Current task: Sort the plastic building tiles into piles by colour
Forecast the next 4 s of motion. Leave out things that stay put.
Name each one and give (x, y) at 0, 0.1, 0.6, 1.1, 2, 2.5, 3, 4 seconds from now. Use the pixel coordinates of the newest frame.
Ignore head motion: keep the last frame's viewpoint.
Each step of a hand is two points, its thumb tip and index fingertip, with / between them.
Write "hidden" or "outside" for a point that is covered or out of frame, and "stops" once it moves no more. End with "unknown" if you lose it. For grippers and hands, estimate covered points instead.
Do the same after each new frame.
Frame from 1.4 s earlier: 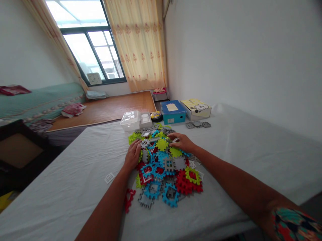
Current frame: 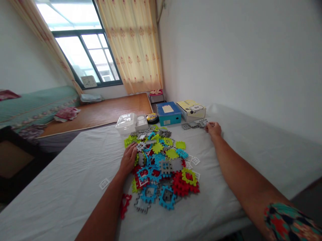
grey square tile: hidden hidden hidden (173, 142) (173, 143) (178, 133) (188, 134) (189, 132)
right hand: (206, 122)/(206, 120) (206, 123)/(206, 122) (181, 138)/(178, 135) (172, 143)/(170, 141) (173, 137)/(172, 134) (183, 132)/(182, 130) (188, 135)/(187, 132) (169, 152)/(168, 149)

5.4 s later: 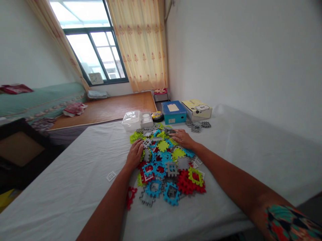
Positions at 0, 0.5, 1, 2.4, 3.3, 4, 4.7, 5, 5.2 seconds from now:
grey frame tile: hidden (178, 140) (196, 127) (196, 131) stops
grey tile with white window: hidden hidden hidden hidden hidden (172, 143) (180, 140) (196, 126) (198, 129)
right hand: (173, 139)/(170, 135) (177, 136)/(176, 133) (199, 126)/(198, 124) (176, 145)/(172, 137) (174, 146)/(173, 144) (175, 148)/(172, 144) (182, 135)/(182, 134) (198, 124)/(201, 124) (199, 124)/(201, 125)

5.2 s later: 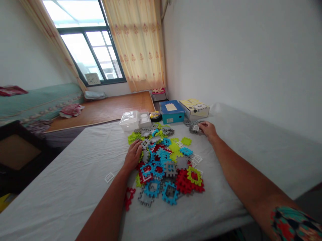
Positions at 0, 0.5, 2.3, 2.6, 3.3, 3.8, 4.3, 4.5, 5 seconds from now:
grey tile with white window: (196, 128) (180, 133) hidden hidden hidden hidden hidden hidden hidden
lime green toothed tile: (175, 147) (175, 147) (196, 122) (205, 123) (225, 125) (225, 125) hidden hidden hidden
lime green square tile: (187, 141) (187, 141) (187, 141) (187, 141) (187, 141) (189, 140) (214, 129) (222, 126) (223, 124)
right hand: (197, 124)/(199, 124) (185, 130)/(186, 128) (199, 120)/(200, 120) unknown

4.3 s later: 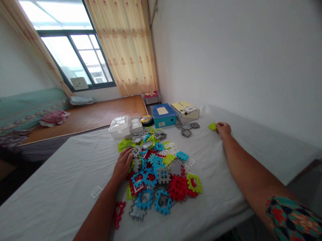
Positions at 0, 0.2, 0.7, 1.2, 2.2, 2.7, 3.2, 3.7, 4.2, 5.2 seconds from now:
lime green square tile: (205, 130) (212, 126) (212, 125) (212, 125) (212, 125) (212, 125) hidden hidden hidden hidden
lime green square tile: (169, 159) (169, 159) (169, 159) (169, 159) (172, 157) (182, 136) (210, 125) (209, 124) (209, 124) hidden
lime green frame tile: (194, 183) (194, 183) (194, 183) (194, 183) (194, 183) (194, 183) (194, 183) (194, 183) (191, 176) (208, 124)

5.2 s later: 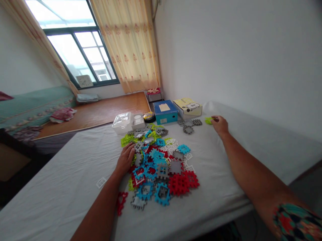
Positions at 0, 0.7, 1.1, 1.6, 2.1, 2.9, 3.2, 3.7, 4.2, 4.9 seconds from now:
grey square tile: (178, 155) (178, 155) (177, 153) (178, 147) (177, 145) (189, 126) (190, 126) (190, 125) (182, 123) hidden
right hand: (211, 120)/(211, 118) (210, 126)/(208, 121) (179, 155)/(173, 147) (177, 155)/(173, 148) (181, 149)/(176, 143) (191, 129)/(193, 125) (190, 130)/(191, 125) (191, 128)/(193, 125) (182, 123)/(184, 120) (188, 138)/(186, 134)

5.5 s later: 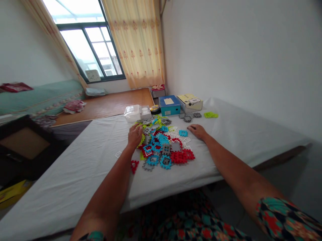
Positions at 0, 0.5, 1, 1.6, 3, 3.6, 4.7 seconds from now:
pile of mixed plastic tiles: (160, 144) (160, 144) (157, 140) (154, 142) (154, 141) (155, 137) (154, 135)
left hand: (142, 127)/(144, 125) (192, 170)/(197, 160) (162, 136)/(167, 135) (148, 181)/(148, 155) (148, 162)/(143, 141) (156, 139)/(158, 136) (146, 138)/(150, 134)
right hand: (188, 128)/(187, 129) (189, 129)/(187, 130) (186, 131)/(184, 127) (172, 139)/(170, 129) (172, 138)/(169, 130) (157, 122)/(154, 119) (155, 130)/(154, 130)

